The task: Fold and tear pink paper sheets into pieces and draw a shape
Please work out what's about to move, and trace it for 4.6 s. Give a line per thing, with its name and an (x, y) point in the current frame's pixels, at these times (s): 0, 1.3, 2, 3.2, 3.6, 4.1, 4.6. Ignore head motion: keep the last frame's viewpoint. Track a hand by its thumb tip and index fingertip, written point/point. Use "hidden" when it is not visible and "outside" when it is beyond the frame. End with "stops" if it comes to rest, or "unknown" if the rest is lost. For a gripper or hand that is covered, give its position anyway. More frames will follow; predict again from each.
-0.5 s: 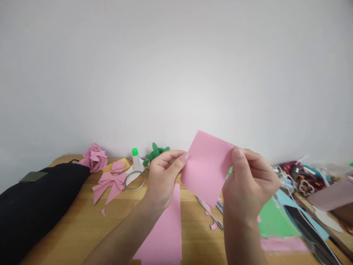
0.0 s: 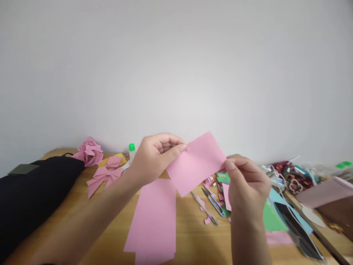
small pink paper rectangle: (196, 164) (187, 194) (198, 208) (191, 212) (181, 182) (180, 186) (172, 195)
left hand: (187, 148)/(187, 149) (187, 173)/(186, 178) (176, 185)/(176, 191) (184, 189)/(179, 198) (165, 177)/(163, 183) (173, 190)/(178, 176) (165, 191)/(167, 194)
right hand: (226, 162)/(224, 167) (206, 172)/(209, 180) (214, 178)/(221, 192) (200, 187)/(205, 191) (214, 176)/(208, 185) (189, 186)/(191, 199) (184, 187)/(189, 200)

